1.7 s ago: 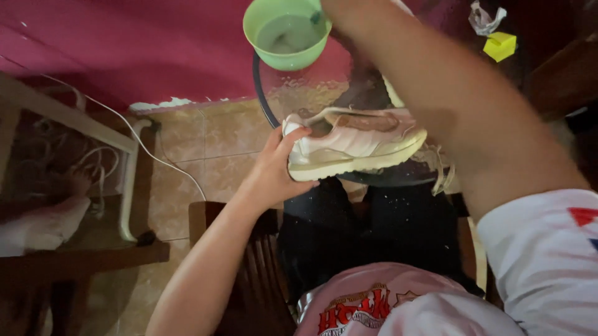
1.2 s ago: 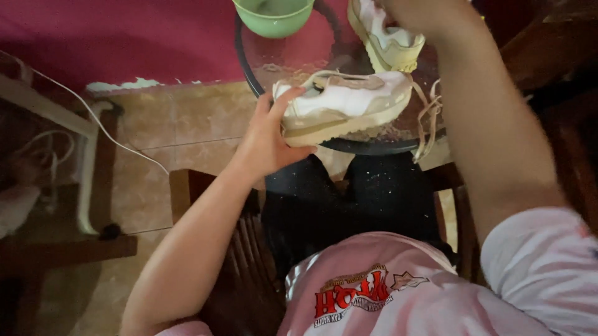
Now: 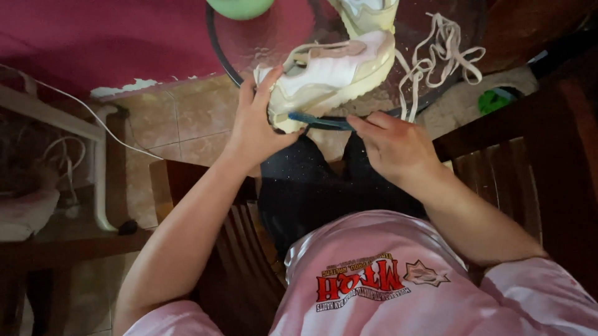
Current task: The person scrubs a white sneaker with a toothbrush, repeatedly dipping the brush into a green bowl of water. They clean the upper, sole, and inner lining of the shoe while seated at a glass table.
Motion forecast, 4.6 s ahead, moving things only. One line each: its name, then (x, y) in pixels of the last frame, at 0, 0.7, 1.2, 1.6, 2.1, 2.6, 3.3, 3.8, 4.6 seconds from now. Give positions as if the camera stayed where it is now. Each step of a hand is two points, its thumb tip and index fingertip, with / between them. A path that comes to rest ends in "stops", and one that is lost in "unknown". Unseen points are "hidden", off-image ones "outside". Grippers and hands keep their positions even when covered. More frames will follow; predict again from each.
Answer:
white and beige sneaker: (327, 80) (328, 78) (332, 77) (335, 81) stops
blue toothbrush: (323, 122) (315, 127) (329, 123) (324, 124) (343, 124) (333, 126) (328, 131) (331, 129) (394, 95)
left hand: (302, 134)/(277, 68) (302, 129)/(274, 65) (302, 129)/(274, 66) (311, 137)/(280, 68) (320, 138)/(286, 70) (319, 141)/(290, 73) (317, 133)/(287, 70) stops
right hand: (368, 130)/(353, 125) (354, 137)/(340, 132) (368, 147)/(350, 129) (358, 140)/(345, 126) (370, 132)/(363, 127) (371, 131)/(364, 132) (358, 146)/(346, 133) (353, 146)/(346, 135) (425, 109)/(415, 99)

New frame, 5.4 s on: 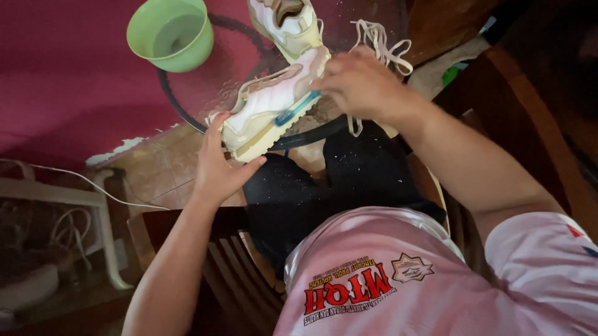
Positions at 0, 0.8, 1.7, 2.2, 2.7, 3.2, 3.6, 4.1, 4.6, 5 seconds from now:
blue toothbrush: (299, 106) (337, 89) (356, 67) (369, 55) (355, 61) (325, 110) (334, 78) (338, 84) (365, 67) (338, 78)
left hand: (263, 159)/(229, 114) (263, 156)/(221, 107) (259, 155)/(225, 112) (257, 153)/(223, 110) (258, 156)/(224, 112) (261, 155)/(219, 107) (259, 156)/(224, 110) (263, 156)/(229, 110) stops
right hand: (327, 94)/(306, 87) (362, 86)/(357, 83) (388, 76)/(376, 66) (385, 68)/(376, 66) (383, 76)/(373, 79) (352, 105)/(345, 104) (357, 69)/(344, 61) (357, 70)/(345, 68) (385, 54)/(374, 52) (360, 64)/(347, 57)

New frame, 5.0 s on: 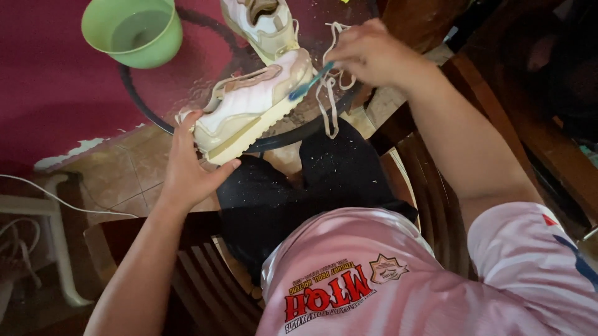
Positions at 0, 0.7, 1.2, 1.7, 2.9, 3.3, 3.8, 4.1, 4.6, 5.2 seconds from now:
blue toothbrush: (313, 80) (342, 49) (267, 128) (261, 134) (277, 133) (276, 138) (280, 134) (257, 142) (308, 112) (315, 93)
left hand: (236, 162)/(201, 112) (237, 163)/(202, 113) (244, 165)/(198, 109) (245, 168)/(199, 109) (248, 167)/(199, 106) (248, 170)/(201, 108) (249, 172)/(203, 109) (249, 170)/(202, 109) (248, 167)/(203, 109) (244, 162)/(202, 107)
right hand: (335, 67)/(322, 60) (366, 42)/(352, 40) (295, 115)/(279, 114) (288, 127)/(277, 126) (302, 128)/(300, 126) (302, 135)/(294, 130) (308, 135)/(298, 130) (288, 146)/(276, 138) (333, 117)/(324, 108) (345, 98)/(337, 91)

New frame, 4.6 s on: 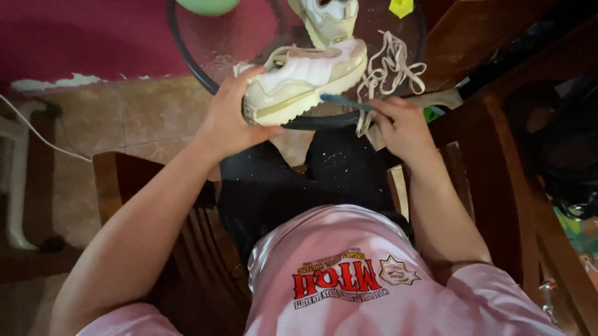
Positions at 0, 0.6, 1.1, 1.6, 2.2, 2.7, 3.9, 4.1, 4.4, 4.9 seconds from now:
blue toothbrush: (349, 103) (363, 85) (302, 123) (317, 118) (311, 126) (296, 116) (364, 95) (329, 114) (355, 93) (378, 76)
right hand: (371, 114)/(365, 103) (389, 98)/(384, 90) (334, 129)/(326, 124) (346, 124)/(337, 122) (345, 129)/(341, 131) (339, 119)/(325, 119) (393, 107)/(386, 100) (358, 115)/(349, 108) (381, 107)/(374, 103) (401, 92)/(393, 82)

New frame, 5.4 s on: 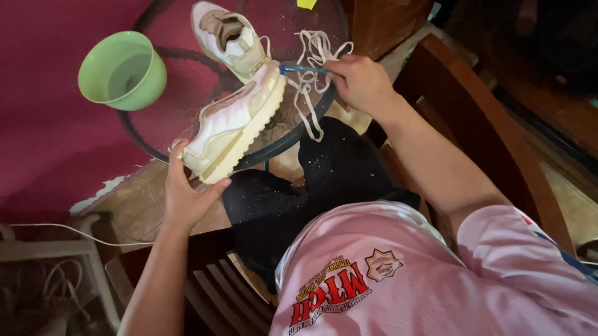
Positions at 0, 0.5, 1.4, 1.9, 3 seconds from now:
blue toothbrush: (306, 69) (312, 84) (315, 63) (306, 66) (220, 175)
left hand: (227, 179)/(190, 141) (230, 180)/(184, 140) (229, 179)/(184, 136) (227, 178)/(182, 136) (240, 186)/(191, 138)
right hand: (331, 74)/(323, 72) (335, 87)/(325, 82) (338, 74)/(328, 67) (328, 78)/(322, 71) (246, 162)/(245, 160)

